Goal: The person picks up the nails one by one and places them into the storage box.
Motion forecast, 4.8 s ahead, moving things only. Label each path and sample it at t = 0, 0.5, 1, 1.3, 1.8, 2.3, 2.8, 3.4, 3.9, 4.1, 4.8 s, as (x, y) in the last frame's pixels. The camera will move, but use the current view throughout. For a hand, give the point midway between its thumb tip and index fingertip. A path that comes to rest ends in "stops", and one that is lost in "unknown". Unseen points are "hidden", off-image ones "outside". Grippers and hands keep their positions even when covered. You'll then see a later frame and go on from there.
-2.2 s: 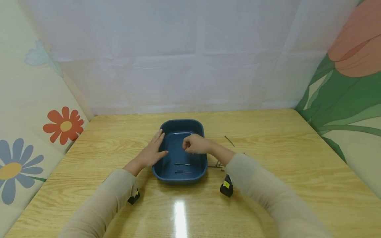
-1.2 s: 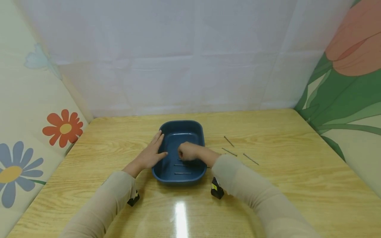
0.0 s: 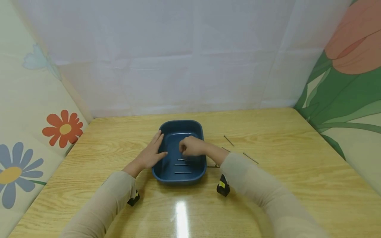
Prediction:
right hand: (185, 155) (189, 150) (196, 146) (200, 145) (208, 143) (217, 145) (227, 148) (236, 151) (244, 151) (247, 151) (251, 154)

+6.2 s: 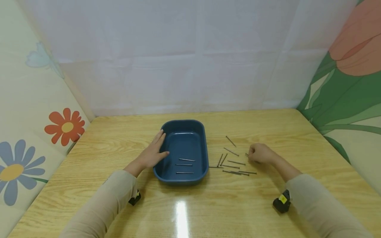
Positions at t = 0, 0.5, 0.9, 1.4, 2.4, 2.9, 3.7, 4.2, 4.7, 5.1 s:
dark metal nail: (250, 157) (246, 154) (244, 152) (239, 148) (227, 143) (216, 140) (201, 140) (193, 142) hidden hidden
right hand: (255, 158) (249, 156) (247, 154) (242, 149) (229, 143) (219, 141) (203, 141) (194, 144) (187, 151) (184, 158)

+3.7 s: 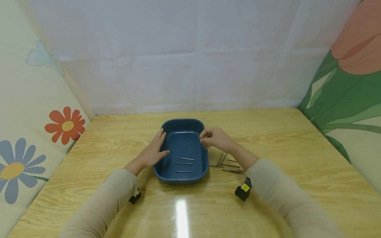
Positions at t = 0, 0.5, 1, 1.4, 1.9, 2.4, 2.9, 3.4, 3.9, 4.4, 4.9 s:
dark metal nail: (202, 139) (194, 142) hidden hidden hidden (180, 165) (181, 166) (186, 167) stops
right hand: (203, 141) (195, 143) (188, 151) (185, 157) (186, 163) (186, 166) (185, 167) (186, 161) (191, 151) (201, 144) (212, 141)

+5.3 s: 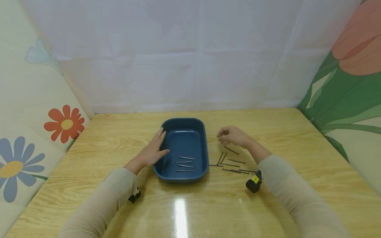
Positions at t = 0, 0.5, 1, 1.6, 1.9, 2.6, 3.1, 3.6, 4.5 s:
dark metal nail: (231, 140) (231, 140) (231, 140) (230, 138) (229, 138) (222, 132) (214, 130) (203, 131) hidden
right hand: (221, 138) (231, 136) (235, 138) (235, 139) (235, 140) (225, 134) (217, 131) (205, 133) (188, 145)

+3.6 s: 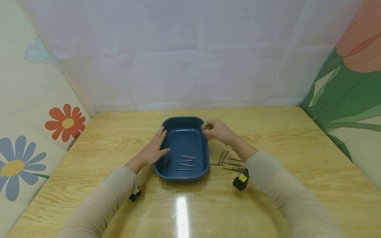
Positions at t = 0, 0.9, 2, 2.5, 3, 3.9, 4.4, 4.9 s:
dark metal nail: (204, 130) hidden (180, 157) (185, 159) stops
right hand: (205, 132) (188, 144) (185, 158) (185, 156) (188, 150) (201, 142) (209, 143) (219, 146)

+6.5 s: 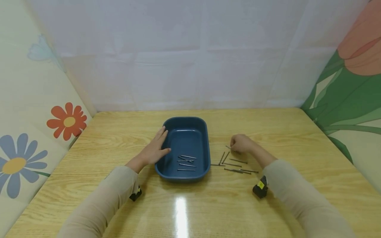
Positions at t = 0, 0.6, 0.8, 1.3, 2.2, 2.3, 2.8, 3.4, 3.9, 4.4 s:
dark metal nail: (231, 149) (231, 146) (230, 145) (221, 142) (208, 138) (206, 138) (198, 138) (190, 140) (184, 143) (183, 148)
right hand: (236, 149) (235, 149) (234, 148) (226, 145) (210, 140) (208, 140) (201, 139) (192, 142) (187, 146) (186, 151)

